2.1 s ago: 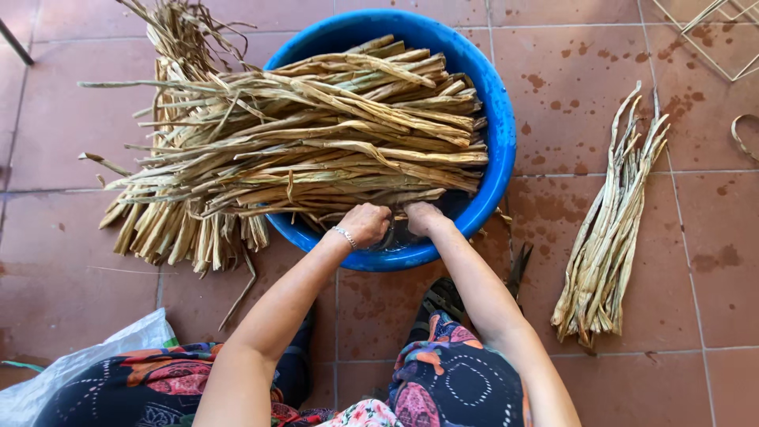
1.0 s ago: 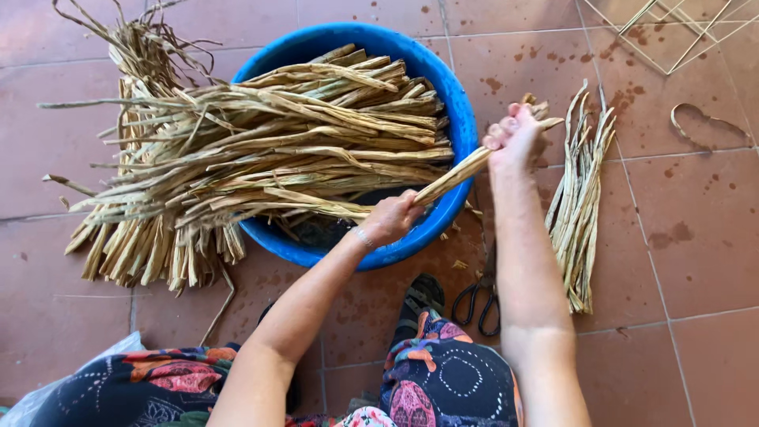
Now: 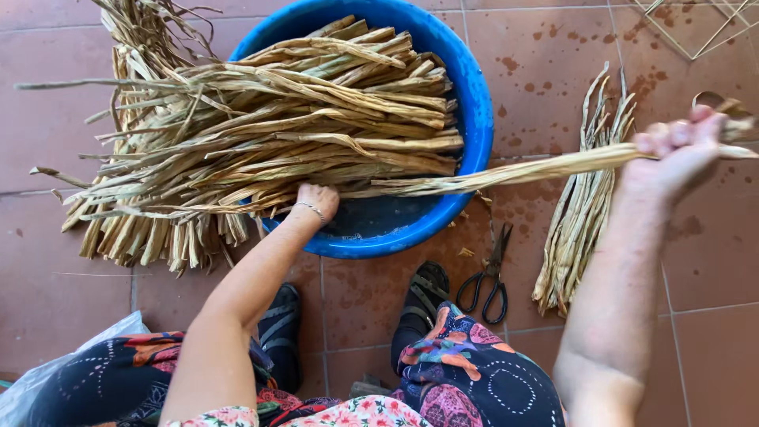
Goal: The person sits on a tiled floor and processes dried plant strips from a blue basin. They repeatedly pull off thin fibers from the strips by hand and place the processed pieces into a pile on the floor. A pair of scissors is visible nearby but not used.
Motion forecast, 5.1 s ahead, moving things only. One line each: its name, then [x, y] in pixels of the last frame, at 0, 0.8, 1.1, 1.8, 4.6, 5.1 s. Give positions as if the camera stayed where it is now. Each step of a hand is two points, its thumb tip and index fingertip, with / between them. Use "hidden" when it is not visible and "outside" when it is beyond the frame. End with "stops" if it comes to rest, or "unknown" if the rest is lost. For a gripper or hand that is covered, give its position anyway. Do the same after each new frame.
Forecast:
first small bunch of dried plant strips: [516, 173] [515, 164] [538, 181] [529, 165] hidden hidden
left hand: [330, 201]/[329, 201] [449, 195]/[445, 188] [421, 209]/[409, 200] [545, 129]/[574, 116] [414, 164]/[413, 163] [417, 175]/[410, 170]
right hand: [725, 118]/[697, 117] [720, 90]/[690, 89] [742, 151]/[722, 144] [598, 302]/[591, 294] unknown

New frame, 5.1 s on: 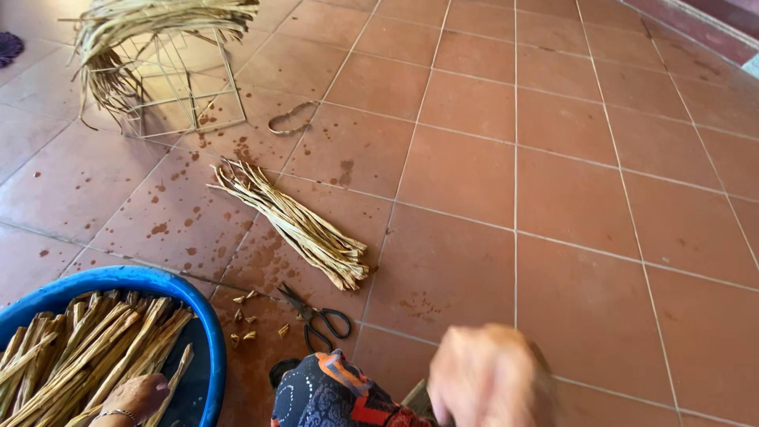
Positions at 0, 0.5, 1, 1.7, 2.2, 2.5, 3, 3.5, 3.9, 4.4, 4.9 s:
single dried plant strip: [170, 389] [158, 404] [145, 419] outside outside outside outside outside outside outside outside
left hand: [179, 385]/[172, 388] [207, 381]/[195, 391] [180, 402]/[181, 405] [158, 401]/[173, 406] [145, 370]/[148, 371] [140, 387]/[140, 384] [94, 425]/[97, 417] outside/[74, 426] outside [113, 412]/[118, 425] outside
right hand: [510, 413]/outside [363, 340]/[364, 330] [240, 328]/[236, 315] [166, 330]/[164, 333] [122, 376]/[100, 354] [131, 371]/[137, 367] [146, 374]/[136, 368] [147, 383]/[144, 382] [131, 405]/[116, 397] [126, 401]/[126, 393] [120, 409]/[125, 402]

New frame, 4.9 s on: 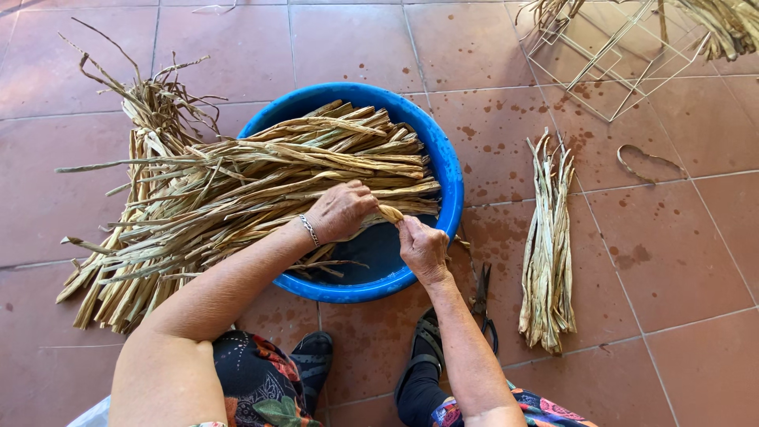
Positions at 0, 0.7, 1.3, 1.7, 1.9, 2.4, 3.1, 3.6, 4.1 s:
single dried plant strip: [362, 209] [356, 214] [359, 220] [362, 222] [360, 224] [370, 211] [380, 205] [386, 202] [392, 222]
left hand: [377, 214]/[374, 208] [381, 210]/[380, 214] [394, 225]/[401, 214] [395, 219]/[392, 215] [392, 212]/[388, 211] [368, 212]/[368, 206] [370, 207]/[374, 202] [379, 204]/[376, 193] [396, 226]/[394, 211]
right hand: [399, 220]/[402, 219] [407, 214]/[406, 211] [398, 219]/[398, 215] [398, 218]/[399, 218] [396, 217]/[397, 215] [437, 209]/[440, 197] [412, 215]/[412, 211] stops

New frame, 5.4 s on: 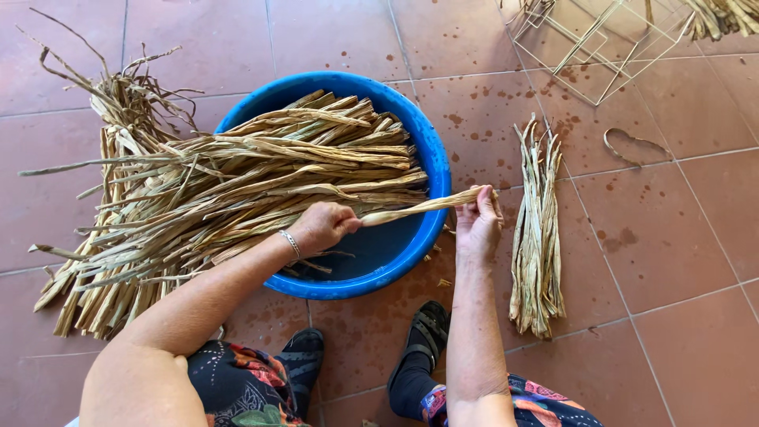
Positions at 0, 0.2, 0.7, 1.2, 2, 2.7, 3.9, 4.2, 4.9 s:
single dried plant strip: [374, 218] [375, 227] [386, 221] [467, 170] [461, 217] [471, 233] [357, 241] [396, 227] [399, 249]
second small bunch of dried plant strips: hidden hidden hidden hidden hidden hidden [306, 198] [307, 194] [356, 238]
left hand: [357, 224]/[353, 226] [377, 233]/[377, 203] [446, 178]/[438, 199] [467, 173]/[462, 197] [453, 224]/[450, 247] [394, 275]/[384, 297] [333, 254]/[328, 255] [344, 190]/[342, 184] [400, 227]/[387, 204]
right hand: [488, 187]/[480, 187] [457, 187]/[447, 188] [468, 155]/[448, 159] [540, 82]/[531, 88] [556, 108]/[550, 114] [621, 136]/[616, 138] [369, 238]/[371, 239] [399, 205]/[393, 206] [420, 184]/[423, 180]

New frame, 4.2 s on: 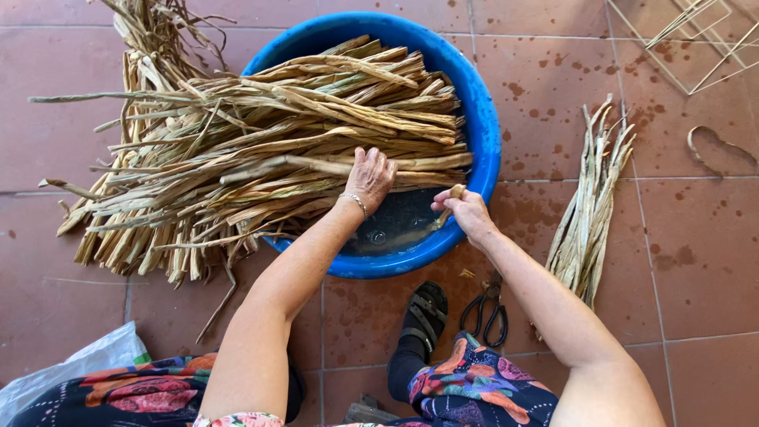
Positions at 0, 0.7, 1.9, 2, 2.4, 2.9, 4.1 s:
single dried plant strip: [438, 222] [440, 257] [433, 257] [434, 255] [432, 233] [461, 213] [504, 235]
second small bunch of dried plant strips: [344, 168] [393, 233] [403, 225] [404, 226] [423, 224] [452, 209] [485, 217]
left hand: [386, 173]/[385, 166] [447, 236]/[436, 208] [475, 178]/[472, 193] [477, 173]/[475, 193] [487, 187]/[486, 212] [498, 195]/[499, 212] [462, 287]/[453, 306]
right hand: [445, 198]/[438, 198] [479, 188]/[484, 184] [490, 163]/[461, 156] [492, 159]/[462, 159] [513, 131]/[501, 139] [551, 107]/[534, 122] [648, 150]/[637, 153]

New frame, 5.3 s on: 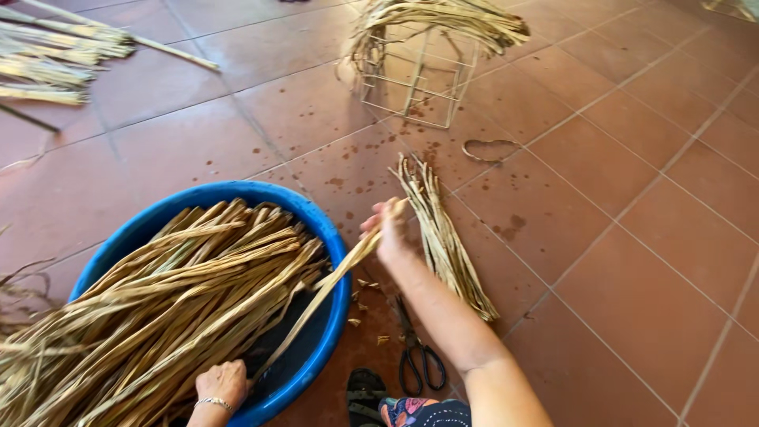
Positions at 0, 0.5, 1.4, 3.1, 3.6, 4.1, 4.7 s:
single dried plant strip: [308, 311] [292, 288] [282, 261] [272, 284] [286, 282] [304, 283] [313, 329]
second small bunch of dried plant strips: [308, 311] [291, 288] [280, 258] [271, 283] [283, 281] [266, 272] [301, 292]
left hand: [257, 377]/[241, 374] [322, 312]/[290, 276] [278, 281]/[280, 278] unknown
right hand: [391, 201]/[378, 208] [303, 271]/[297, 274] [274, 274]/[278, 272] [275, 301]/[282, 280] [289, 289]/[284, 265] [310, 261]/[309, 250] [323, 253]/[314, 257]

